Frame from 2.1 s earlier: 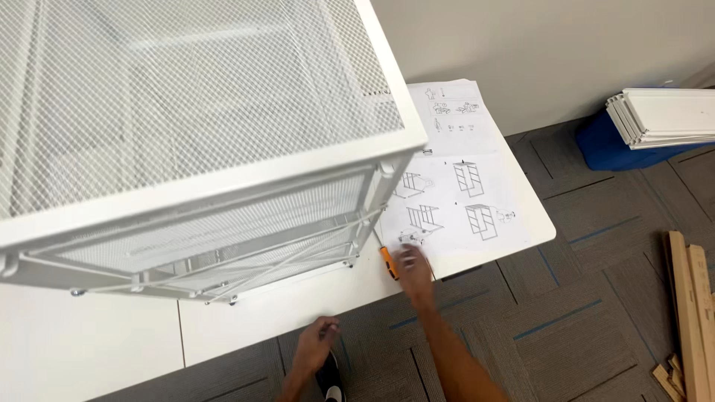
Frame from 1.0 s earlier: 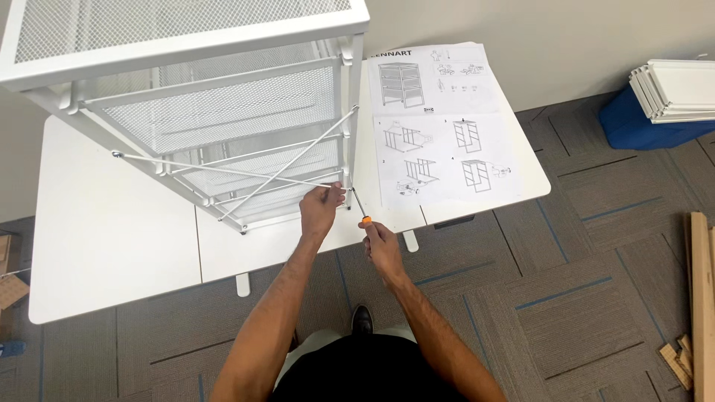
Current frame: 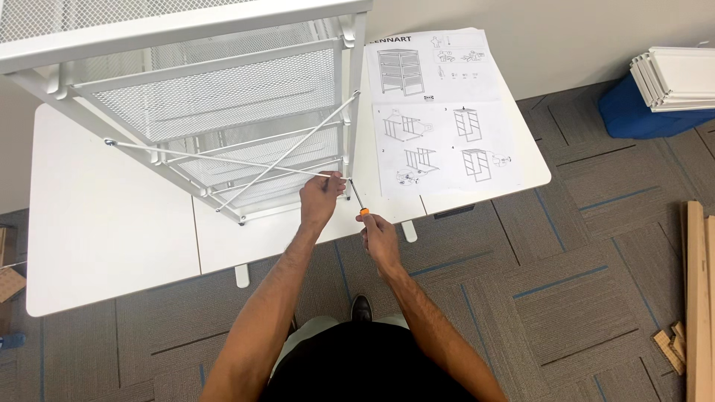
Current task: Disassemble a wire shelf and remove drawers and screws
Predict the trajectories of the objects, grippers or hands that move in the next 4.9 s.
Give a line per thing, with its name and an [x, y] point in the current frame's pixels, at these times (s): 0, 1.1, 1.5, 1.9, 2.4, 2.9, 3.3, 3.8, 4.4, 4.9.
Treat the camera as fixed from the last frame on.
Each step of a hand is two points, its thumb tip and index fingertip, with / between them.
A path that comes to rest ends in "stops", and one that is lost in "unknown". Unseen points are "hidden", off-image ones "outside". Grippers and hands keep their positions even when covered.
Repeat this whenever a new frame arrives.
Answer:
right hand: [366, 217]/[356, 221] [352, 217]/[365, 216] [357, 218]/[364, 218] [353, 217]/[362, 217] [358, 212]/[360, 215] [361, 215]/[369, 206] [359, 210]/[353, 223] [359, 214]/[365, 210] [357, 212]/[357, 219] [358, 210]/[362, 215]

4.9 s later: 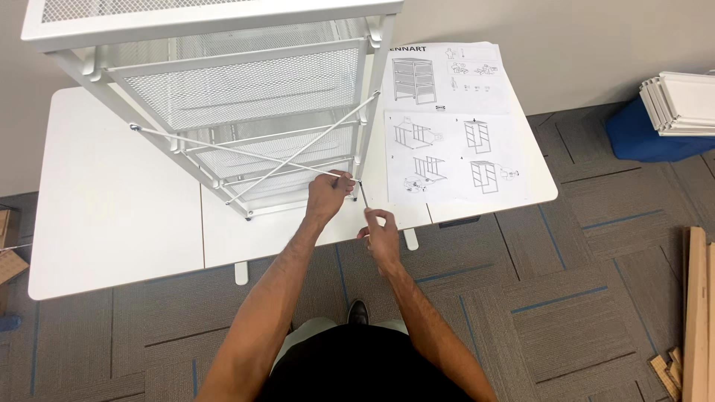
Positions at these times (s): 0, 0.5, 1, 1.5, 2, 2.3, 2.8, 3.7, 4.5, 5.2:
orange-handled screwdriver: [370, 217] [365, 222] [367, 219] [365, 223] [367, 221] [367, 220] [369, 222] [397, 228] [418, 226] [382, 229]
small metal screw: [360, 182] [360, 182] [359, 183] [360, 183] [359, 183] [359, 182] [359, 183] [356, 196] [401, 191] hidden
left hand: [349, 175]/[354, 181] [349, 175]/[354, 183] [349, 176]/[353, 181] [349, 176]/[354, 182] [349, 175]/[353, 181] [349, 175]/[353, 181] [349, 175]/[353, 181] [358, 195]/[357, 202] [401, 189]/[400, 191] [317, 225]/[319, 231]
right hand: [367, 212]/[370, 217] [368, 214]/[361, 223] [360, 215]/[363, 219] [366, 216]/[363, 222] [364, 217]/[360, 222] [364, 217]/[361, 222] [365, 221]/[362, 225] [396, 228]/[391, 232] [418, 225]/[414, 232] [385, 227]/[376, 236]

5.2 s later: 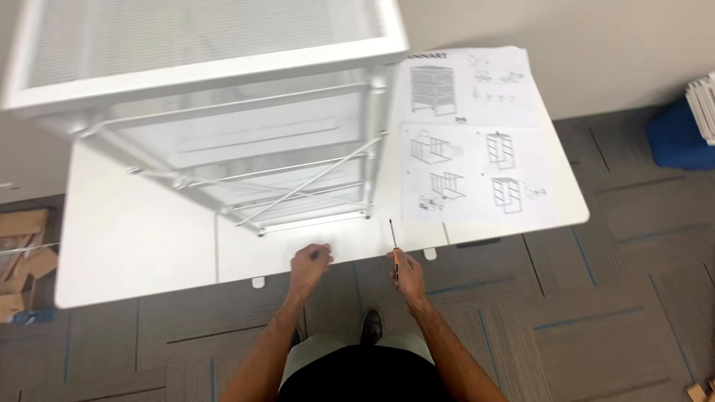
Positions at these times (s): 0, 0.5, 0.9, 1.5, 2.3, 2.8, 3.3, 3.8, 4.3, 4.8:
orange-handled screwdriver: [395, 254] [283, 281] [251, 272] [249, 266] [246, 270] [247, 267] [248, 275] stops
white wire cross brace: [285, 197] [285, 197] [307, 193] [311, 193] stops
left hand: [328, 247]/[330, 252] [243, 235]/[238, 217] [251, 228]/[255, 216] [253, 229]/[258, 218] stops
right hand: [398, 252]/[388, 259] [275, 277]/[282, 280] [244, 270]/[250, 278] [238, 270]/[248, 274] [234, 268]/[244, 268] [240, 260]/[246, 268] [243, 267]/[246, 271] [233, 269]/[248, 268] [244, 266]/[242, 272] [237, 269]/[245, 270]

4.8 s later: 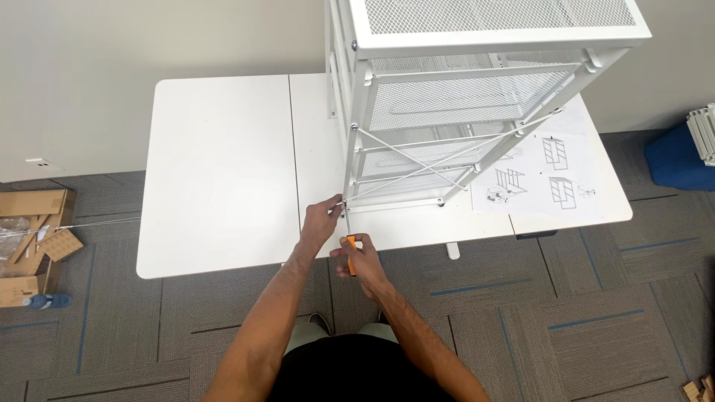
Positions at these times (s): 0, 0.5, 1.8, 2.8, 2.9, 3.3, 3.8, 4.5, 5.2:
white wire cross brace: [427, 168] [426, 167] [427, 166] [427, 166] [427, 166] [424, 166] [421, 171] [417, 171] [375, 184]
left hand: [342, 205]/[342, 195] [342, 205]/[342, 195] [341, 206]/[341, 195] [340, 204]/[340, 194] [341, 204]/[341, 194] [339, 205]/[341, 195] [334, 209]/[341, 195] [338, 208]/[338, 193] [315, 231]/[312, 215]
right hand: [343, 237]/[343, 241] [348, 234]/[342, 243] [344, 238]/[346, 240] [348, 234]/[348, 233] [349, 234]/[346, 234] [341, 238]/[348, 235] [338, 245]/[343, 242] [338, 247]/[342, 244] [340, 252]/[344, 250]

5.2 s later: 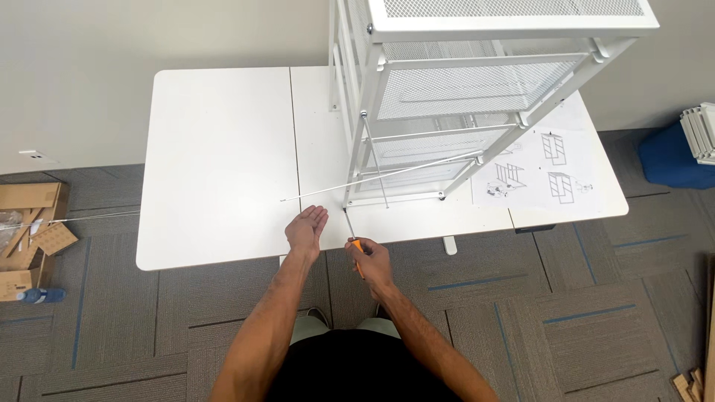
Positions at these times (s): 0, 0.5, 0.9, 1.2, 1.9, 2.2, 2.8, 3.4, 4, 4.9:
orange-handled screwdriver: [355, 243] [388, 254] [399, 254] [418, 249] [506, 235] [463, 225] [391, 226] [382, 180] [372, 169] [365, 165]
white wire cross brace: [380, 176] [380, 176] [380, 176] [380, 176] [380, 176] [380, 176] [380, 176] [388, 171] stops
left hand: [318, 224]/[315, 208] [328, 218]/[337, 213] [323, 240]/[321, 231] [352, 238]/[352, 235] [465, 210]/[463, 206] [415, 224]/[410, 222] [261, 181]/[261, 168] [368, 129]/[359, 104] [362, 128]/[362, 111] [359, 128]/[358, 112]
right hand: [344, 245]/[347, 243] [378, 256]/[381, 255] [391, 254]/[393, 253] [411, 250]/[411, 250] [501, 231]/[496, 234] [459, 222]/[454, 225] [389, 226]/[385, 225] [381, 186]/[379, 169] [365, 176]/[382, 152] [359, 179]/[376, 154]

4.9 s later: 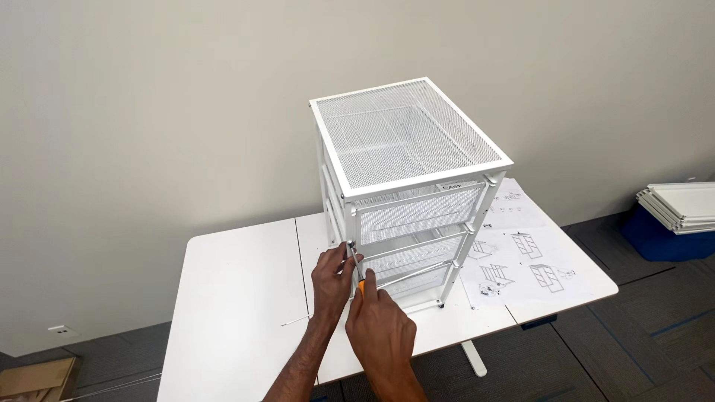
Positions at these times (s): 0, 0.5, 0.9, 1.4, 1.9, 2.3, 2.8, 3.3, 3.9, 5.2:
orange-handled screwdriver: [362, 285] [366, 283] [366, 287] [367, 290] [377, 288] [370, 295] stops
white wire cross brace: [385, 285] [389, 284] [387, 286] [386, 284] [367, 290] [360, 293] stops
right hand: [358, 297]/[369, 275] [366, 303]/[370, 273] [368, 297]/[373, 272] [362, 303]/[368, 282] [377, 305]/[375, 289] [371, 309]/[366, 288] [372, 305]/[375, 285] [369, 307]/[373, 285] [365, 309]/[364, 289] [371, 306]/[375, 287]

